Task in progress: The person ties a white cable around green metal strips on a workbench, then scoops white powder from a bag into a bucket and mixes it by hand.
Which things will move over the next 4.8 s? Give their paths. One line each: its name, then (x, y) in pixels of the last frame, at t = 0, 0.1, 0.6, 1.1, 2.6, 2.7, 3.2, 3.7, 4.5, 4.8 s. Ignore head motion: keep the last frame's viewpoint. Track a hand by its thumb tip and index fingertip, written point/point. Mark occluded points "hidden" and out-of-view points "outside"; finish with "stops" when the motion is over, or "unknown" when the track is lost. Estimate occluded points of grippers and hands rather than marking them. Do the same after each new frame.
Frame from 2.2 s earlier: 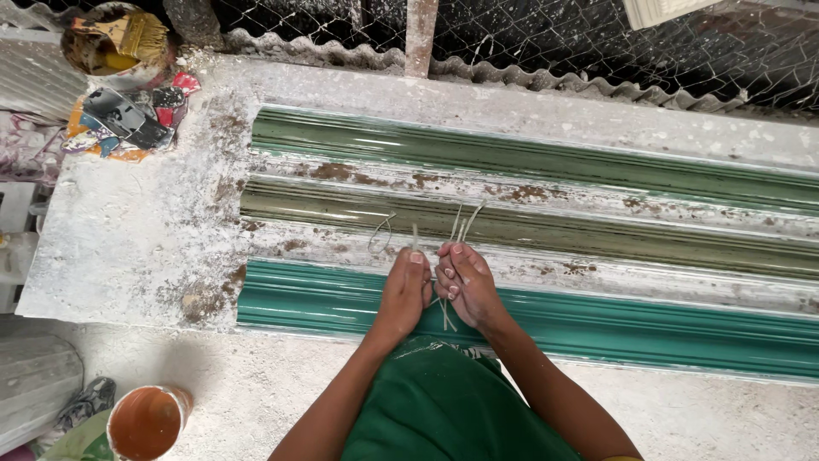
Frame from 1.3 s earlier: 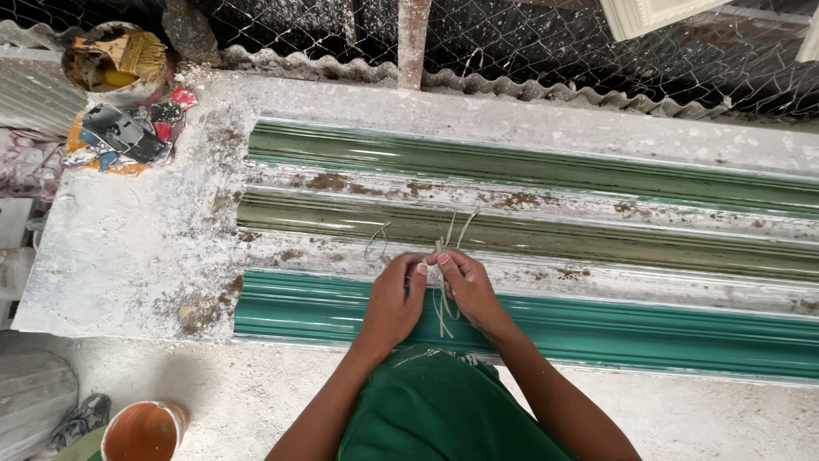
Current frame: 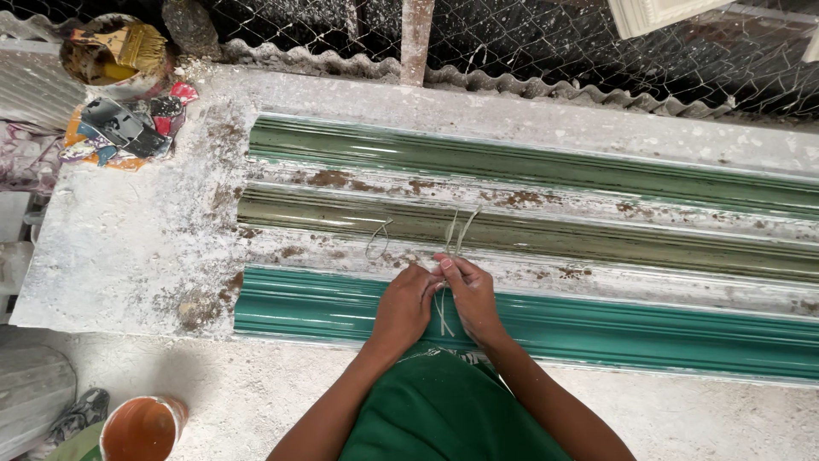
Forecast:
white cable piece: (442, 260) (446, 263) (451, 272) (456, 278) (465, 274) (465, 272) (486, 274) (526, 269) (530, 284) (520, 277)
left hand: (437, 285)/(438, 278) (441, 286)/(440, 278) (452, 319)/(463, 310) (451, 298)/(456, 288) (460, 271)/(465, 273) (461, 270)/(465, 270) (491, 276)/(489, 279) (528, 277)/(524, 266) (514, 284)/(516, 300) (509, 289)/(514, 292)
right hand: (445, 263)/(435, 258) (449, 259)/(437, 256) (456, 301)/(445, 299) (459, 288)/(453, 287) (471, 271)/(469, 264) (474, 274)/(467, 263) (497, 281)/(495, 274) (533, 273)/(528, 269) (554, 273)/(554, 289) (536, 266)/(523, 271)

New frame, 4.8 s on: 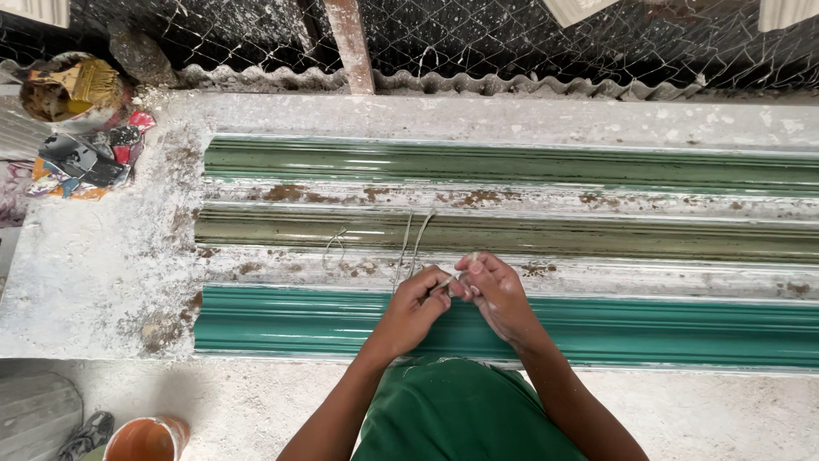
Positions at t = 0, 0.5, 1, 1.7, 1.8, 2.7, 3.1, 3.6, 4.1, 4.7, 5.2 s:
white cable piece: (458, 279) (457, 275) (448, 269) (415, 285) (414, 283) (399, 281) (404, 284) (356, 254) stops
white cable piece: (413, 261) (413, 261) (413, 261) (413, 261) (413, 261) (413, 261) (413, 261) (406, 275) (455, 271) (443, 300) (448, 278)
left hand: (444, 292)/(451, 296) (449, 300)/(468, 296) (419, 274)/(430, 277) (408, 265)/(406, 265) (398, 259)/(399, 255) (391, 257)/(382, 261) (385, 289)/(386, 294) (358, 276)/(351, 265) (417, 275)/(430, 273) (416, 262)/(429, 267) (449, 277)/(454, 287)
right hand: (475, 267)/(464, 273) (482, 257)/(478, 262) (483, 255)/(487, 259) (435, 291)/(442, 293) (435, 291)/(440, 292) (418, 294)/(425, 293) (435, 266)/(439, 268) (418, 285)/(409, 271) (452, 276)/(447, 272) (482, 252)/(468, 259) (459, 261)/(438, 260)

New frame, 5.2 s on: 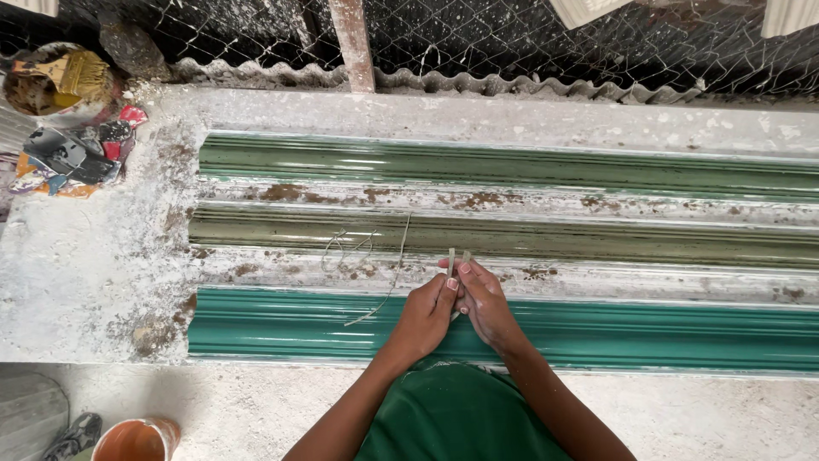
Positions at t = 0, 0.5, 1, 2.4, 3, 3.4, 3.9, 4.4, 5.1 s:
white cable piece: (456, 284) (455, 313) (451, 294) (449, 283) (463, 307) (461, 306) (464, 303) (457, 281) (413, 259)
left hand: (454, 282)/(458, 292) (449, 288)/(447, 293) (425, 312)/(446, 293) (447, 316)/(452, 305) (455, 326)/(465, 327) (456, 328)/(465, 324) (461, 323)/(467, 314) (440, 278)/(442, 281) (423, 269)/(425, 263)
right hand: (464, 265)/(442, 264) (455, 273)/(442, 284) (450, 302)/(449, 309) (446, 287)/(434, 289) (457, 323)/(447, 328) (457, 323)/(443, 325) (458, 308)/(454, 313) (452, 283)/(456, 281) (433, 263)/(439, 257)

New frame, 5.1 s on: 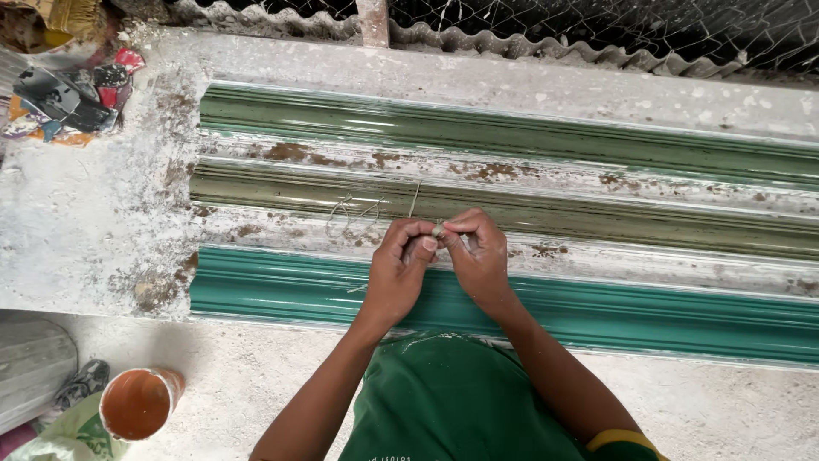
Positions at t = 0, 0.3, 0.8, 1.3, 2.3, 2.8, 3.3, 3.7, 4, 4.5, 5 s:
white cable piece: (438, 232) (436, 236) (437, 237) (453, 247) (455, 252) (432, 294) (392, 245) (409, 265) (392, 242) (411, 268) (379, 260)
left hand: (433, 240)/(435, 234) (432, 244)/(436, 238) (431, 236)/(437, 239) (449, 241)/(446, 243) (442, 262)/(449, 259) (408, 280)/(404, 307) (362, 242)/(375, 244) (399, 268)/(407, 269) (367, 226)/(385, 226) (400, 282)/(391, 282) (383, 226)/(372, 211)
right hand: (443, 234)/(449, 229) (448, 240)/(445, 234) (442, 251)/(439, 233) (457, 242)/(452, 235) (446, 257)/(436, 244) (471, 285)/(471, 300) (435, 250)/(431, 244) (438, 254)/(441, 255) (424, 256)/(431, 260) (438, 240)/(442, 236) (396, 283)/(403, 283)

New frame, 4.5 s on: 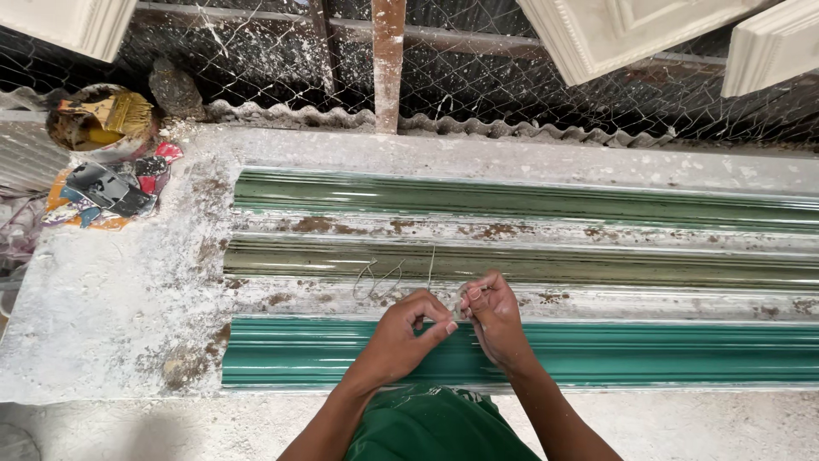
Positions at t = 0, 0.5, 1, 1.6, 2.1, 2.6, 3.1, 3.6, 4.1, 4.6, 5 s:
white cable piece: (458, 316) (422, 312) (429, 318) (404, 327) (381, 283) (392, 277) stops
white cable piece: (429, 280) (429, 280) (429, 280) (429, 280) (426, 303) (432, 298) (439, 310) (438, 307) (428, 324) (441, 279) (438, 287)
left hand: (450, 329)/(441, 331) (417, 283)/(405, 271) (423, 328)/(421, 333) (398, 328)/(392, 332) (378, 301)/(367, 287) (432, 330)/(440, 311) (428, 306)/(433, 309) (437, 307)/(435, 311) (400, 326)/(413, 308) (421, 300)/(421, 299) (433, 314)/(433, 307)
right hand: (473, 291)/(474, 288) (438, 332)/(444, 332) (451, 300)/(452, 299) (434, 303)/(434, 302) (428, 298)/(422, 293) (439, 287)/(427, 280) (450, 280)/(440, 286) (443, 285)/(433, 289) (429, 330)/(424, 335) (426, 301)/(414, 303) (439, 296)/(429, 292)

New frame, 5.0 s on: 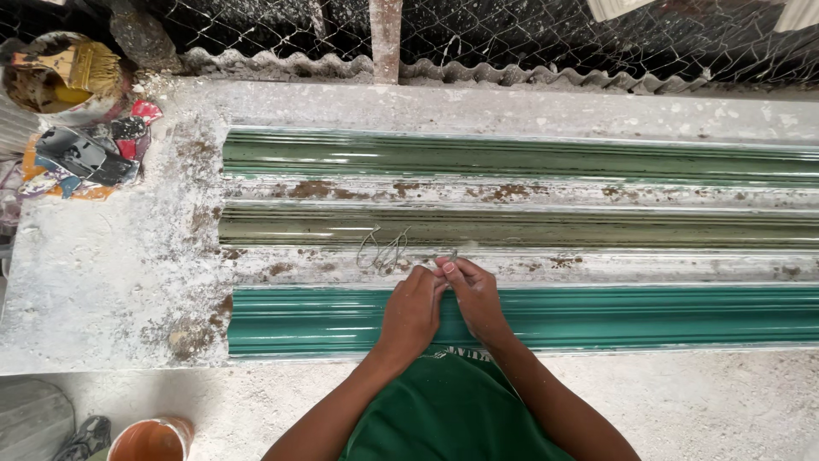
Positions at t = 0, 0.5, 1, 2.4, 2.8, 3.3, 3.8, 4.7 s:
white cable piece: (447, 260) (448, 265) (461, 303) (452, 278) (446, 275) (451, 276) (460, 276) (467, 297)
left hand: (441, 289)/(441, 280) (443, 311)/(450, 300) (448, 316)/(459, 313) (445, 281)/(450, 275) (441, 278)/(444, 279) (448, 277)/(448, 279) (455, 281)/(455, 269) (446, 291)/(441, 313)
right hand: (447, 266)/(436, 262) (451, 287)/(446, 290) (454, 320)/(443, 319) (457, 278)/(456, 275) (450, 276)/(445, 268) (455, 279)/(455, 272) (465, 276)/(463, 271) (495, 287)/(496, 306)

